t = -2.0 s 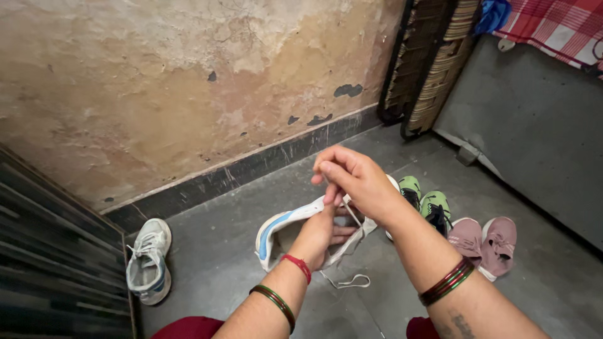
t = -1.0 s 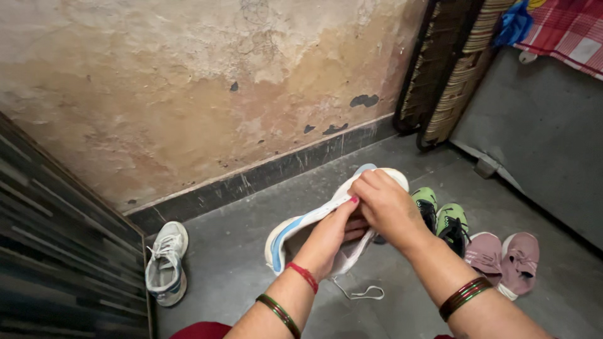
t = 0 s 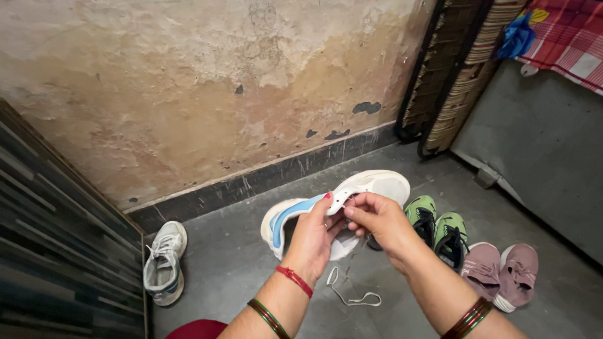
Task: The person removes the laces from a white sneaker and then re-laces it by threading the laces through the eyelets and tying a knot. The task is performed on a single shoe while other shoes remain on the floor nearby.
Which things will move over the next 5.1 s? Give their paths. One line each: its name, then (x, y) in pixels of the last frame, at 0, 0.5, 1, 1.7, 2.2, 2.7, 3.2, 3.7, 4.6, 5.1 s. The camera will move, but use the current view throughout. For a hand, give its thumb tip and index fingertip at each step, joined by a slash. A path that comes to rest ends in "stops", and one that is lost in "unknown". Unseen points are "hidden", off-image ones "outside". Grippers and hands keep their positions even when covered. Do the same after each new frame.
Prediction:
white sneaker with blue heel: (336, 205) (337, 202) (339, 199) (347, 206) (351, 203) (344, 200) (346, 203) (334, 219) (352, 243) (353, 248)
white shoelace: (351, 251) (351, 249) (352, 247) (351, 259) (349, 258) (349, 255) (349, 258) (348, 258) (379, 247) (382, 257)
left hand: (327, 196)/(340, 198) (327, 196)/(345, 198) (331, 196)/(350, 196) (346, 200)/(360, 203) (346, 201)/(358, 206) (338, 200)/(348, 202) (343, 201)/(349, 204) (339, 203)/(355, 207) (351, 216)/(367, 224) (358, 227)/(374, 236)
right hand: (348, 210)/(346, 210) (348, 204)/(345, 205) (351, 202)/(346, 200) (358, 206)/(357, 199) (361, 206)/(357, 201) (353, 204)/(347, 198) (355, 206)/(353, 202) (366, 197)/(364, 192) (360, 186)/(359, 186) (349, 185)/(351, 185)

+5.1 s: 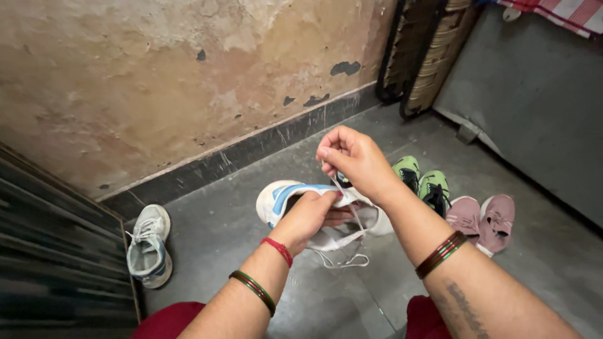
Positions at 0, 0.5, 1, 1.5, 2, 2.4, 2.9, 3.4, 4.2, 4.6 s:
white sneaker with blue heel: (332, 217) (335, 210) (333, 208) (328, 208) (336, 218) (335, 216) (343, 219) (326, 205) (305, 184) (306, 188)
white shoelace: (359, 223) (360, 215) (357, 214) (352, 216) (358, 223) (363, 221) (363, 227) (352, 213) (332, 187) (336, 194)
left hand: (335, 195)/(352, 202) (335, 187)/(352, 196) (331, 188)/(348, 191) (326, 186)/(344, 190) (343, 202)/(354, 213) (343, 200)/(356, 207) (355, 206)/(361, 220) (329, 182)/(341, 190) (296, 160)/(315, 168) (308, 164)/(324, 174)
right hand: (321, 151)/(323, 151) (340, 161)/(337, 158) (340, 188)/(334, 182) (339, 185)/(342, 179) (317, 169)/(325, 164) (318, 155)/(326, 151) (333, 156)/(333, 156) (351, 178)/(350, 172) (341, 189)/(336, 183) (341, 202)/(341, 195)

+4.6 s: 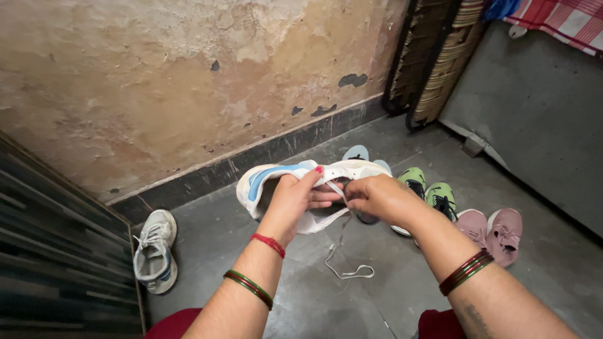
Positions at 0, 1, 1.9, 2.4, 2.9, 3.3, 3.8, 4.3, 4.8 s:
white sneaker with blue heel: (316, 193) (314, 187) (318, 192) (337, 210) (325, 197) (325, 198) (323, 199) (345, 222) (345, 227)
white shoelace: (344, 200) (344, 196) (341, 190) (342, 176) (338, 184) (335, 186) (337, 193) (343, 191) (352, 196)
left hand: (318, 169)/(333, 179) (301, 162)/(318, 168) (340, 202)/(342, 191) (342, 196)/(347, 184) (341, 196)/(346, 187) (340, 198)/(342, 190) (340, 203)/(341, 192) (347, 203)/(352, 198) (348, 212)/(343, 196)
right hand: (349, 207)/(349, 201) (352, 196)/(351, 189) (352, 190)/(348, 183) (351, 181)/(349, 167) (349, 174)/(350, 182) (345, 189)/(350, 187) (348, 189)/(348, 194) (358, 196)/(354, 187) (357, 199)/(355, 190)

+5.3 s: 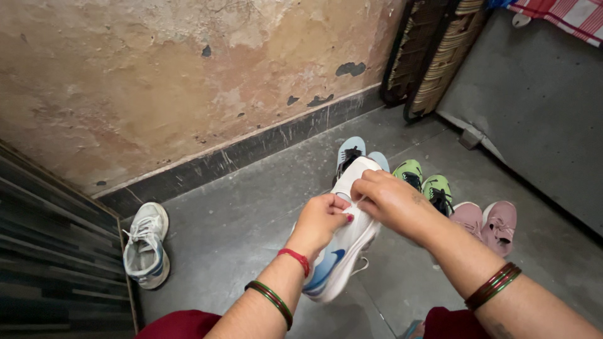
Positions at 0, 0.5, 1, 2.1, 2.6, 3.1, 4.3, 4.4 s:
white sneaker with blue heel: (345, 229) (335, 223) (329, 224) (326, 249) (340, 204) (332, 193) (305, 180) (304, 181)
white shoelace: (354, 202) (352, 206) (347, 210) (351, 230) (345, 206) (334, 198) (331, 181) (330, 182)
left hand: (352, 217)/(350, 208) (345, 216)/(343, 207) (342, 213)/(340, 205) (342, 242)/(346, 230) (320, 196)/(325, 214) (297, 168)/(325, 191) (290, 162)/(310, 159) (291, 162)/(311, 159)
right hand: (360, 207)/(358, 200) (357, 209)/(363, 197) (352, 206)/(354, 209) (358, 239)/(352, 224) (366, 213)/(355, 204) (363, 210)/(348, 195) (342, 191)/(348, 190) (344, 191)/(348, 191)

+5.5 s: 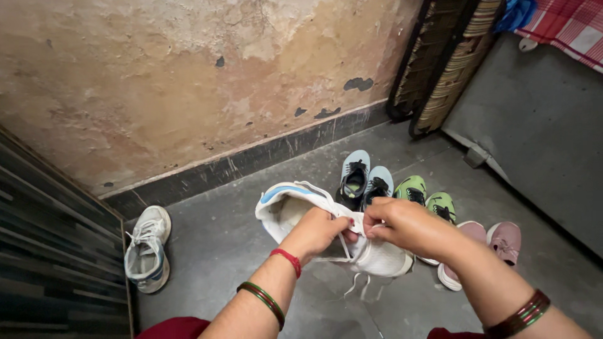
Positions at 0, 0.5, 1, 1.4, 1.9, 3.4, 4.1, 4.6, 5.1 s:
white sneaker with blue heel: (334, 231) (346, 234) (330, 224) (324, 226) (326, 229) (318, 223) (338, 229) (322, 220) (316, 217)
white shoelace: (346, 247) (351, 241) (352, 208) (354, 208) (331, 259) (329, 213) (332, 235) (340, 204) (337, 254)
left hand: (348, 223)/(355, 228) (356, 214)/(359, 230) (341, 210)/(344, 210) (337, 212)/(337, 215) (336, 203)/(337, 219) (324, 199)/(326, 213) (349, 213)/(350, 212) (332, 205)/(331, 205) (321, 193)/(324, 205)
right hand: (372, 236)/(370, 229) (363, 218)/(365, 219) (373, 206)/(377, 211) (392, 204)/(393, 209) (360, 236)/(353, 244) (371, 212)/(364, 216) (351, 215)/(355, 214) (379, 201)/(380, 205) (352, 231)/(349, 237)

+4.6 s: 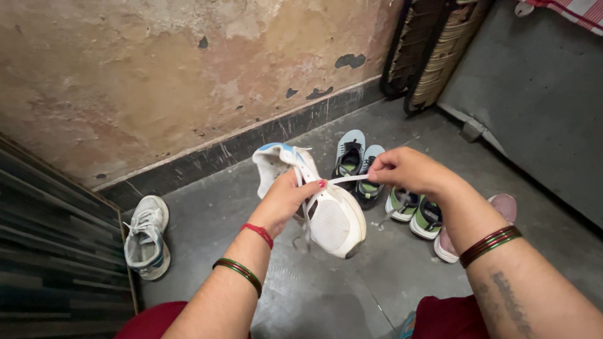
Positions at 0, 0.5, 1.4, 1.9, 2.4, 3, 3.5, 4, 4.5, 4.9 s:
white sneaker with blue heel: (313, 199) (308, 196) (315, 197) (307, 195) (330, 203) (323, 202) (291, 183) (262, 178) (278, 183) (272, 192)
white shoelace: (332, 182) (327, 231) (335, 179) (327, 230) (331, 209) (339, 190) (320, 170) (308, 156) (319, 158) (333, 178)
left hand: (322, 183)/(322, 183) (312, 172)/(316, 184) (324, 183)/(323, 185) (313, 171)/(317, 183) (340, 184)/(339, 190) (333, 193)/(332, 190) (302, 173)/(301, 171) (272, 161)/(271, 160) (284, 164)/(287, 166) (282, 173)/(282, 173)
right hand: (371, 177)/(372, 181) (342, 207)/(339, 213) (374, 172)/(373, 174) (345, 225)/(338, 231) (337, 188)/(341, 187) (368, 187)/(367, 191) (407, 174)/(406, 172) (424, 166)/(427, 172) (367, 153)/(351, 154) (345, 180)/(327, 171)

